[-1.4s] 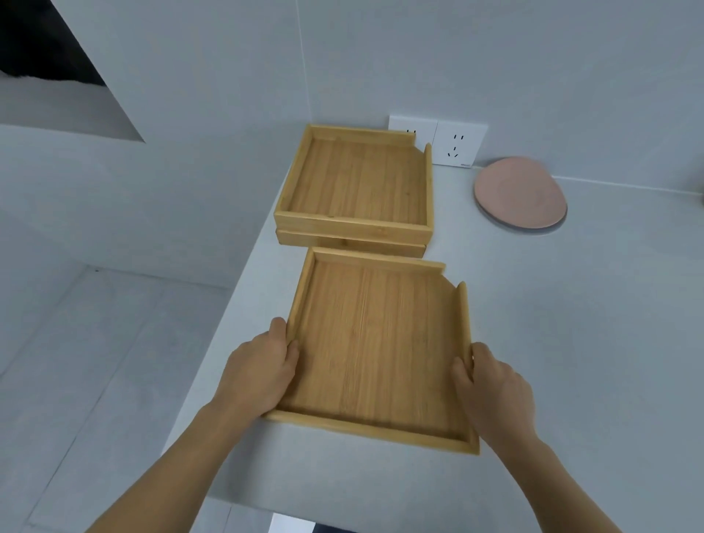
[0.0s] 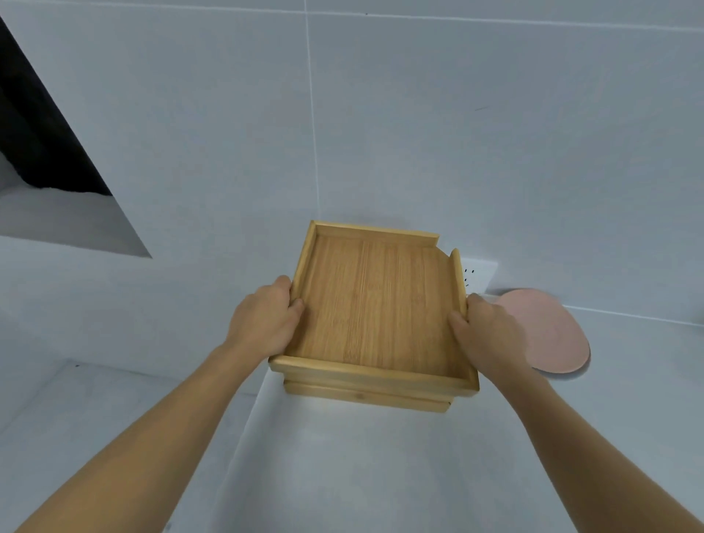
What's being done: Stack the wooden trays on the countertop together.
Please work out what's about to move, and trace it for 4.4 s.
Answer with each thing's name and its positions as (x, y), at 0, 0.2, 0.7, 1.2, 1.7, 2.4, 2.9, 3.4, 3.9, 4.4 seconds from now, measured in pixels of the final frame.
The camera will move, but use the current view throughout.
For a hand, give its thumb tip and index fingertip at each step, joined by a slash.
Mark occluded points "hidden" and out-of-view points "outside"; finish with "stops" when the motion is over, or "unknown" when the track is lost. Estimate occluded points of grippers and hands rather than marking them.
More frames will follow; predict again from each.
left hand: (298, 292)/(287, 302) (301, 294)/(292, 303) (309, 294)/(299, 300) (308, 380)/(286, 328) (312, 386)/(307, 353) (315, 389)/(305, 354) (307, 367)/(288, 321) (306, 372)/(288, 329) (304, 369)/(289, 327) (334, 298)/(295, 233)
right hand: (460, 309)/(471, 323) (454, 309)/(464, 323) (451, 314)/(461, 328) (475, 374)/(472, 337) (422, 402)/(446, 344) (421, 404)/(431, 364) (427, 386)/(462, 328) (429, 395)/(456, 331) (427, 394)/(454, 333) (474, 352)/(519, 277)

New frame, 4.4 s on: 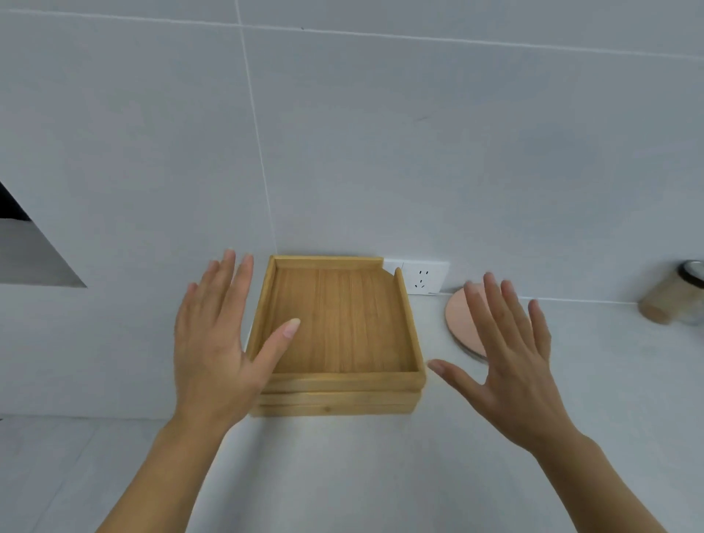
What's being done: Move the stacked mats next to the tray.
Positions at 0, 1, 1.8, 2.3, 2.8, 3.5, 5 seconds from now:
stack of round pink mats: (466, 321) (466, 321) (466, 321) (466, 321) (490, 329) stops
left hand: (292, 316)/(246, 251) (624, 329)/(540, 257) (532, 340)/(483, 299) (499, 369)/(446, 312) (504, 364)/(458, 308) (499, 360)/(452, 324) (508, 360)/(456, 315)
right hand: (433, 353)/(467, 277) outside (576, 340)/(595, 284) (532, 364)/(536, 306) (524, 356)/(515, 325) (515, 361)/(525, 333) (530, 349)/(529, 325)

